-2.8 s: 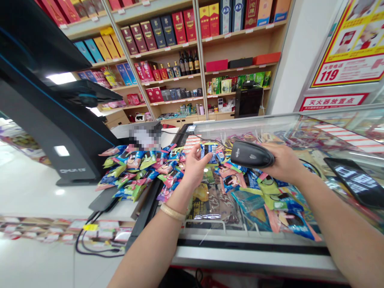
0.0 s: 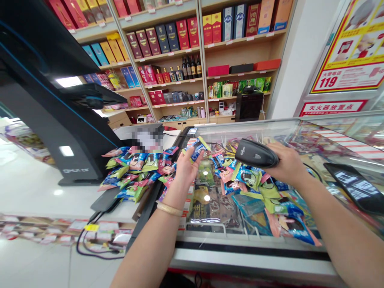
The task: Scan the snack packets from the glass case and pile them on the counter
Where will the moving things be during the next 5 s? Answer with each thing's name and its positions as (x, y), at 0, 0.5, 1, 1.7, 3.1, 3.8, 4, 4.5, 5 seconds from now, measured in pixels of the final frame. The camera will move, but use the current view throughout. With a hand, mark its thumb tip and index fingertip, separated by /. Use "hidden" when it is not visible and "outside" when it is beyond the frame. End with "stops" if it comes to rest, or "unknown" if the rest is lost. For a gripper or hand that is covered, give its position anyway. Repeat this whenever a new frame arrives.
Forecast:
black barcode scanner: (256, 154) (253, 157) (253, 157) (267, 144) (262, 150) (249, 165) (254, 158) (258, 152) (258, 152)
blue and lime snack packet: (199, 149) (207, 152) (209, 153) (236, 160) hidden hidden hidden hidden hidden
blue and pink snack packet: hidden hidden hidden hidden (189, 149) (205, 158) (208, 159) (223, 163) hidden
left hand: (193, 147)/(188, 148) (207, 153)/(202, 152) (210, 153)/(202, 156) (236, 174)/(240, 159) (185, 145)/(188, 140) (205, 151)/(206, 145) (208, 153)/(210, 146) (222, 165)/(228, 163) (189, 169)/(185, 161)
right hand: (258, 162)/(258, 159) (255, 163)/(255, 161) (255, 163)/(255, 160) (266, 153)/(270, 152) (260, 159)/(261, 154) (252, 171)/(251, 169) (256, 166)/(255, 162) (259, 160)/(259, 157) (260, 161)/(259, 156)

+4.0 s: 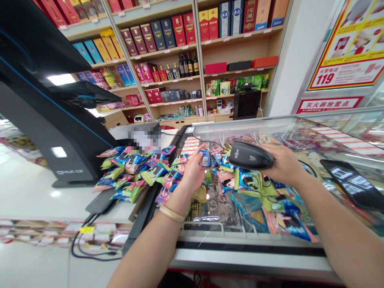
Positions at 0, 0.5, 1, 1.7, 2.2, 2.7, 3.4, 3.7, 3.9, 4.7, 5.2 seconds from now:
black barcode scanner: (251, 156) (256, 150) (255, 150) (254, 153) (246, 161) (241, 167) (256, 148) (258, 147) (258, 147) (254, 149) (253, 153)
blue and pink snack packet: (205, 158) (221, 162) hidden hidden hidden hidden hidden hidden hidden hidden hidden
blue and pink snack packet: hidden hidden hidden (178, 158) (196, 154) (202, 161) (222, 162) hidden hidden hidden hidden
blue and magenta snack packet: hidden (167, 193) (167, 193) (167, 193) (167, 193) (167, 193) (167, 193) (167, 193) (167, 193) (178, 187) (206, 152)
left hand: (205, 152)/(207, 145) (219, 164)/(225, 161) (187, 168)/(182, 160) (178, 158)/(180, 165) (190, 148)/(193, 148) (199, 150)/(199, 152) (221, 162)/(225, 156) (227, 156)/(231, 151) (221, 156)/(220, 148) (179, 190)/(183, 178) (208, 154)/(205, 149)
right hand: (253, 164)/(252, 161) (256, 158)/(257, 155) (257, 159)/(256, 154) (257, 159)/(258, 158) (250, 167)/(247, 162) (245, 173)/(247, 171) (258, 157)/(257, 150) (260, 156)/(258, 149) (259, 155)/(258, 149) (257, 157)/(255, 150) (255, 161)/(253, 157)

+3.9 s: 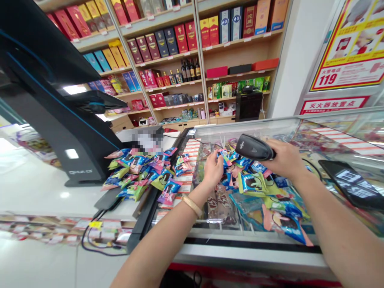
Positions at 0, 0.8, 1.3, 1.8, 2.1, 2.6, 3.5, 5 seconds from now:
black barcode scanner: (255, 148) (251, 150) (250, 154) (244, 164) (242, 166) (246, 158) (249, 154) (241, 169)
blue and magenta snack packet: (170, 191) (179, 186) (205, 153) (204, 159) (206, 160) (207, 161) hidden hidden
blue and lime snack packet: (163, 179) (163, 179) (163, 179) (163, 179) (163, 179) (163, 179) hidden (198, 165)
left hand: (220, 157)/(220, 150) (180, 189)/(183, 178) (207, 155)/(204, 150) (211, 165)/(207, 152) (210, 167)/(203, 150) (214, 168)/(208, 152) (173, 179)/(173, 170) (196, 157)/(201, 152)
right hand: (257, 156)/(256, 150) (255, 157)/(253, 151) (252, 161)/(251, 157) (248, 169)/(246, 167) (247, 171)/(243, 169) (249, 166)/(247, 162) (251, 162)/(250, 158) (245, 175)/(242, 171)

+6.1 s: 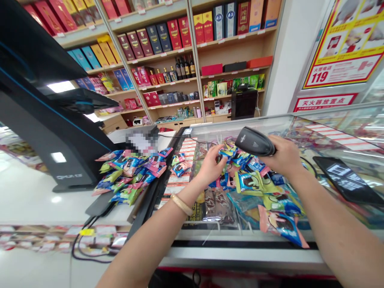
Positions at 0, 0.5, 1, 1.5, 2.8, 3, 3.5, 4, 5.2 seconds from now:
black barcode scanner: (255, 142) (252, 145) (249, 149) (245, 158) (254, 145) (265, 135) (265, 136) (260, 139) (245, 156)
blue and pink snack packet: (181, 168) (184, 165) (189, 159) (199, 156) (206, 157) (220, 157) hidden hidden hidden
blue and pink snack packet: (178, 159) (178, 159) (178, 159) (178, 159) (178, 159) (178, 159) (178, 159) (180, 157) (200, 148)
left hand: (226, 158)/(226, 146) (187, 168)/(183, 155) (194, 159)/(193, 157) (195, 155)/(202, 154) (204, 155)/(207, 151) (223, 163)/(224, 151) (229, 158)/(231, 149) (183, 161)/(181, 153) (205, 154)/(201, 138)
right hand: (258, 152)/(256, 145) (253, 153)/(253, 148) (251, 157)/(251, 152) (246, 165)/(246, 161) (255, 153)/(255, 150) (264, 144)/(267, 141) (264, 145)/(266, 140) (260, 147)/(263, 144) (245, 167)/(244, 159)

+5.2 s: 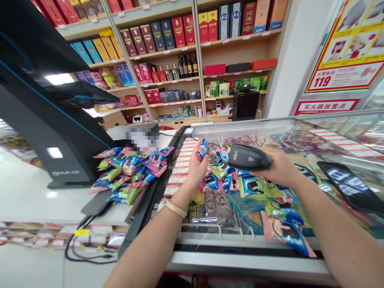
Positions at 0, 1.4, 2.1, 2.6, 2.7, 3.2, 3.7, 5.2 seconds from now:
black barcode scanner: (249, 158) (257, 149) (253, 152) (243, 168) (242, 169) (240, 172) (254, 153) (253, 151)
blue and pink snack packet: (166, 150) hidden (166, 149) (181, 154) (184, 154) (189, 157) (194, 154) hidden
left hand: (207, 155)/(203, 138) (186, 152)/(182, 139) (168, 153)/(168, 145) (185, 157)/(186, 151) (192, 162)/(189, 151) (201, 165)/(191, 146) (198, 159)/(196, 147) (130, 192)/(139, 183)
right hand: (248, 170)/(248, 161) (256, 158)/(257, 154) (254, 159)/(251, 154) (248, 171)/(242, 167) (248, 173)/(241, 169) (246, 175)/(239, 172) (253, 161)/(254, 156) (252, 160)/(255, 155)

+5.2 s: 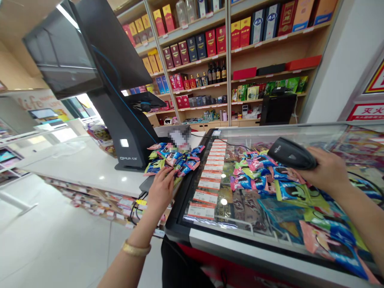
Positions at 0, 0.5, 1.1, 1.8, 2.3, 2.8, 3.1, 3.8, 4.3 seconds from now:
black barcode scanner: (292, 154) (293, 153) (288, 161) (277, 169) (311, 141) (305, 145) (302, 148) (294, 154) (291, 158)
blue and magenta snack packet: (172, 169) (170, 167) (216, 166) (228, 167) (264, 145) hidden hidden hidden hidden
blue and lime snack packet: hidden hidden hidden hidden hidden hidden hidden (155, 169) (179, 163)
left hand: (173, 177)/(178, 171) (163, 162)/(165, 159) (210, 154)/(213, 157) (224, 153)/(226, 160) (263, 141)/(266, 138) (268, 167)/(271, 150) (191, 168)/(191, 154) (158, 168)/(158, 164) (171, 152)/(173, 150)
right hand: (290, 162)/(294, 158) (291, 162)/(296, 158) (288, 169)/(286, 163) (283, 175)/(279, 169) (307, 149)/(311, 147) (305, 153)/(309, 153) (301, 155)/(306, 153) (292, 162)/(299, 159) (288, 166)/(292, 158)

